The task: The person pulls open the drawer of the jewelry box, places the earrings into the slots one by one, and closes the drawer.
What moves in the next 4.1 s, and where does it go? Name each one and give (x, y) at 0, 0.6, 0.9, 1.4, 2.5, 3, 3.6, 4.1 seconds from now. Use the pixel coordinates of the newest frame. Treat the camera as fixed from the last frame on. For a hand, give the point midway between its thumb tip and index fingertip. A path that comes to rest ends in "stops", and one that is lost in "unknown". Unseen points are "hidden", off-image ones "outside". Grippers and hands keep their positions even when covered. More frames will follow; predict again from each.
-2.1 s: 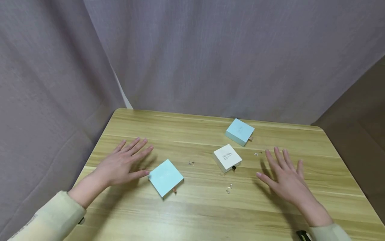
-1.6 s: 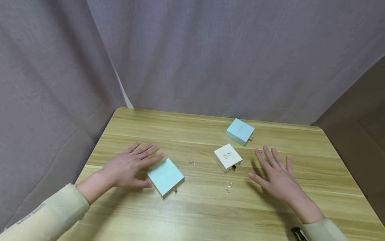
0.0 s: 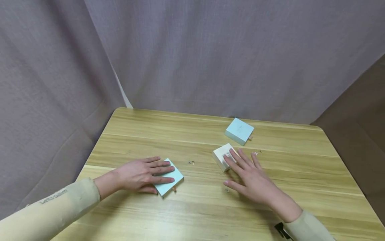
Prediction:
light blue jewelry box with drawer: (166, 177) (166, 177) (167, 177) (167, 176) (164, 164) (163, 160) (161, 156) (161, 154)
left hand: (172, 186) (173, 186) (174, 186) (174, 185) (177, 168) (177, 164) (176, 159) (175, 157)
right hand: (230, 168) (217, 171) (214, 172) (210, 173) (197, 176) (197, 172) (193, 161) (187, 154)

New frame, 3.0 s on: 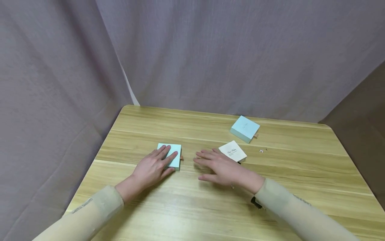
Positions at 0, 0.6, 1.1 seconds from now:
right hand: (202, 168) (198, 157) (193, 151)

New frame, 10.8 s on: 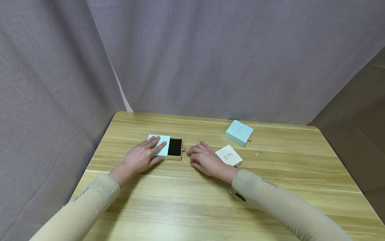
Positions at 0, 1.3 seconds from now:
right hand: (198, 164) (185, 147)

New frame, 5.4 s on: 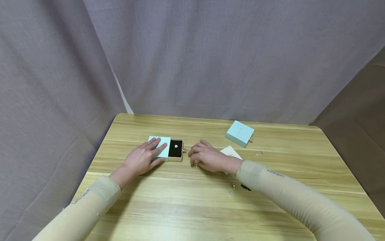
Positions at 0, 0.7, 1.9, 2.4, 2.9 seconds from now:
small silver earring: (196, 165) (197, 165) hidden hidden (181, 150)
right hand: (203, 163) (205, 165) (203, 162) (198, 155) (188, 150)

